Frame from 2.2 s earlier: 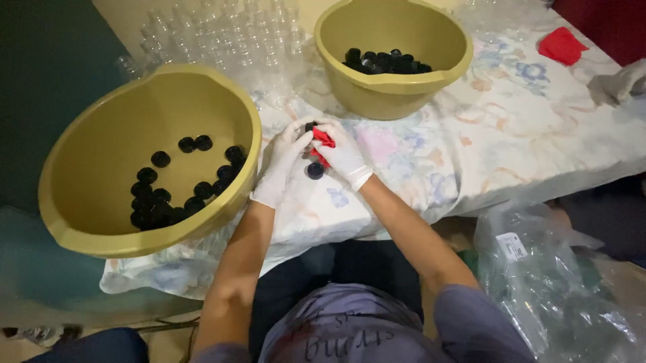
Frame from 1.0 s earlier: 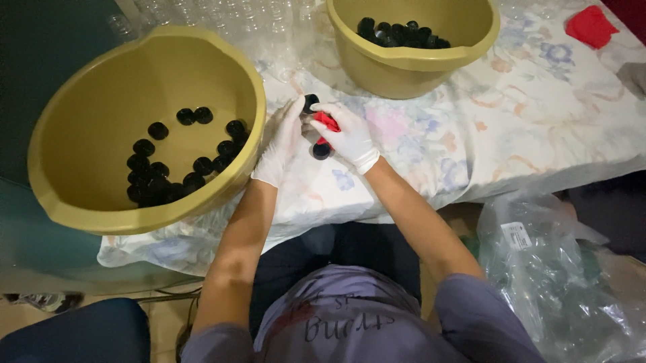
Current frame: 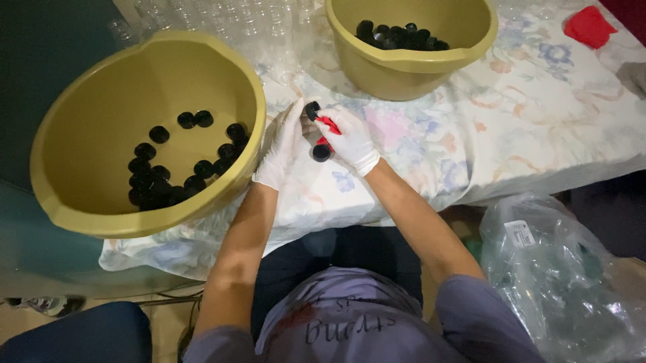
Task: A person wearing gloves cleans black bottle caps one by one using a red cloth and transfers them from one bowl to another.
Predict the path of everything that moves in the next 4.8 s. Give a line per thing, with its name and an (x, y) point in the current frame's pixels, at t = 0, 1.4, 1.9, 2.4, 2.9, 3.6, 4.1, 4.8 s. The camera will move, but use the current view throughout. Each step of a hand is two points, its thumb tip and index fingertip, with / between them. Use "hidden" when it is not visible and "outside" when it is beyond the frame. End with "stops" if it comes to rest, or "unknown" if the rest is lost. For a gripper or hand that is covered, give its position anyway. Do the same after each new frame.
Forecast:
red cloth: (329, 127) (345, 108) (347, 127) (321, 125) (314, 117) (314, 113) (328, 113) (314, 126)
black bottle cap: (312, 110) (336, 68) hidden hidden hidden hidden hidden hidden
black bottle cap: (321, 152) (321, 152) (321, 152) (312, 138) (303, 123) (307, 127) (298, 111) hidden
left hand: (302, 96)/(314, 99) (295, 97)/(304, 91) (298, 99)/(309, 92) (295, 95)/(309, 89) (303, 100)/(312, 104) (310, 108)/(314, 103) (286, 92)/(304, 88) (302, 104)/(307, 105)
right hand: (317, 124)/(317, 116) (341, 78)/(338, 81) (334, 101)/(332, 91) (305, 129)/(301, 112) (307, 121)/(301, 98) (302, 113)/(300, 95) (326, 100)/(330, 90) (313, 126)/(304, 99)

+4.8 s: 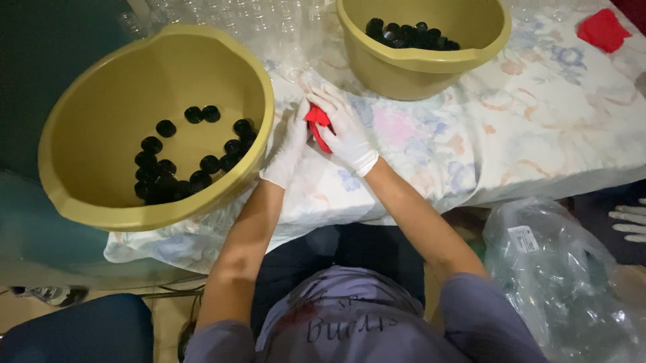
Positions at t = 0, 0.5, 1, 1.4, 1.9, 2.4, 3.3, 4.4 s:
red cloth: (319, 123) (328, 126) (336, 121) (343, 109) (349, 104) (350, 103) (355, 104) (351, 110)
left hand: (308, 101)/(313, 102) (321, 109)/(324, 101) (333, 107)/(331, 98) (330, 110)/(326, 83) (335, 117)/(332, 85) (316, 100)/(315, 80) (333, 119)/(323, 85) (334, 111)/(326, 92)
right hand: (318, 123)/(310, 96) (321, 126)/(318, 103) (331, 119)/(327, 96) (337, 112)/(342, 77) (333, 99)/(334, 98) (329, 110)/(344, 112) (337, 107)/(340, 92) (339, 104)/(336, 88)

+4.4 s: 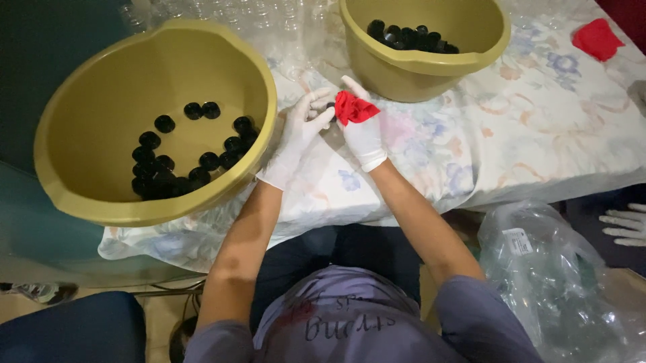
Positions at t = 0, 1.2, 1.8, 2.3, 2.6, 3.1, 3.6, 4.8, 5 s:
red cloth: (353, 109) (351, 112) (358, 106) (355, 109) (351, 110) (355, 107) (354, 109) (367, 95) (354, 106)
black bottle cap: (331, 108) (332, 113) (335, 111) (333, 109) (329, 111) (333, 108) (330, 109) (319, 99) (326, 107)
left hand: (336, 110)/(327, 91) (333, 108)/(335, 107) (336, 124)/(336, 98) (329, 108)/(328, 89) (324, 103)/(328, 91) (331, 110)/(331, 98) (325, 111)/(327, 101) (311, 97)/(318, 85) (321, 107)/(322, 90)
right hand: (342, 102)/(340, 86) (336, 110)/(341, 83) (337, 101)/(344, 82) (338, 104)/(343, 81) (335, 109)/(334, 90) (340, 104)/(346, 77) (329, 112)/(343, 72) (347, 81)/(354, 77) (326, 108)/(343, 105)

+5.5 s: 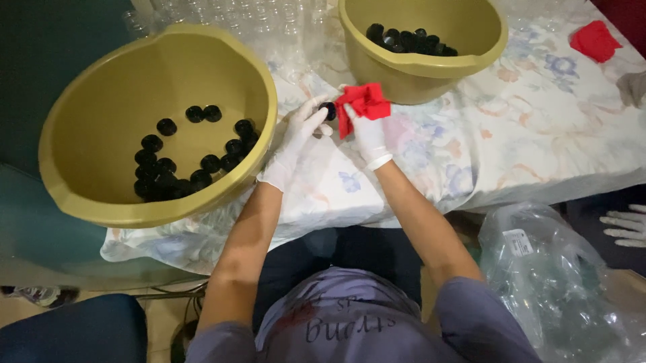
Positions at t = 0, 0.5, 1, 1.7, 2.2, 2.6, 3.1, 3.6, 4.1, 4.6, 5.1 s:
red cloth: (363, 105) (335, 119) (328, 121) (330, 126) (345, 116) (339, 114) (338, 117) (346, 110) (341, 111) (350, 108) (355, 109)
black bottle cap: (327, 111) (315, 113) (313, 110) hidden hidden (316, 100) (317, 102) (331, 112) stops
left hand: (325, 110)/(327, 98) (313, 115)/(323, 99) (321, 111)/(327, 105) (319, 113)/(319, 109) (327, 107)/(328, 99) (324, 105)/(324, 97) (326, 105)/(326, 100) (336, 110)/(335, 105) stops
right hand: (338, 101)/(344, 107) (319, 123)/(320, 95) (325, 121)/(320, 113) (308, 143)/(315, 108) (328, 120)/(335, 93) (342, 102)/(334, 100) (331, 111)/(335, 100) stops

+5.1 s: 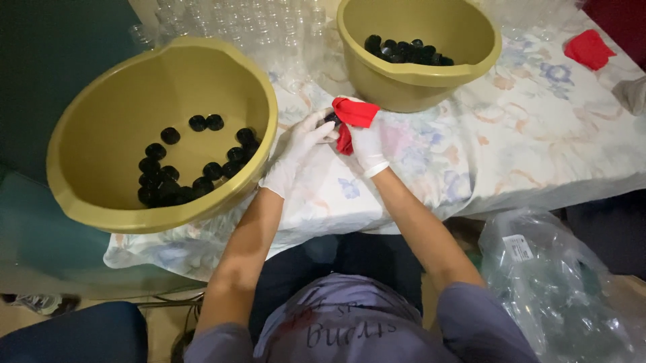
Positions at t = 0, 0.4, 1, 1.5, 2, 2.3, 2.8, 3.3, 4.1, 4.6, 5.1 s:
red cloth: (352, 117) (336, 120) (344, 120) (342, 129) (335, 127) (339, 124) (345, 127) (339, 129) (335, 127) stops
black bottle cap: (332, 120) (315, 109) (325, 116) (328, 111) (321, 112) (324, 116) (333, 119) (323, 116) (319, 117) (317, 117) (319, 112)
left hand: (333, 123)/(332, 110) (325, 111)/(322, 102) (329, 120)/(328, 107) (322, 115)/(327, 104) (323, 114)/(325, 98) (329, 121)/(329, 103) (331, 126)/(332, 113) (324, 119)/(325, 111) (326, 118)/(326, 108) (323, 118)/(323, 105) (318, 117)/(321, 102)
right hand: (329, 116)/(335, 107) (319, 115)/(320, 107) (336, 112)/(336, 105) (346, 132)/(333, 101) (337, 127)/(323, 106) (340, 126)/(334, 97) (342, 119)/(337, 111) (341, 125)/(332, 108) (337, 127)/(325, 106) (333, 131)/(322, 106) (334, 127)/(328, 102)

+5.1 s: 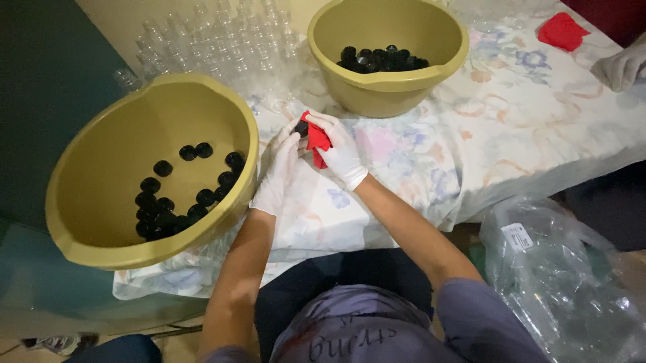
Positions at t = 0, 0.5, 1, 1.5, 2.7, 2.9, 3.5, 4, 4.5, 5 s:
red cloth: (317, 139) (318, 140) (315, 142) (319, 142) (318, 146) (320, 147) (308, 151) (311, 144) (313, 145) (332, 131)
left hand: (300, 133)/(301, 118) (305, 132)/(304, 118) (305, 131)/(299, 116) (310, 138)/(300, 114) (314, 133)/(316, 125) (318, 129)/(318, 125) (306, 127)/(313, 153) (303, 129)/(311, 136) (316, 137)/(326, 146) (294, 124)/(304, 124)
right hand: (316, 141)/(306, 118) (316, 138)/(308, 123) (315, 141)/(305, 127) (316, 134)/(312, 125) (305, 141)/(308, 135) (309, 135)/(313, 133) (296, 159)/(307, 145) (299, 151)/(306, 132) (300, 151)/(310, 142) (318, 128)/(327, 120)

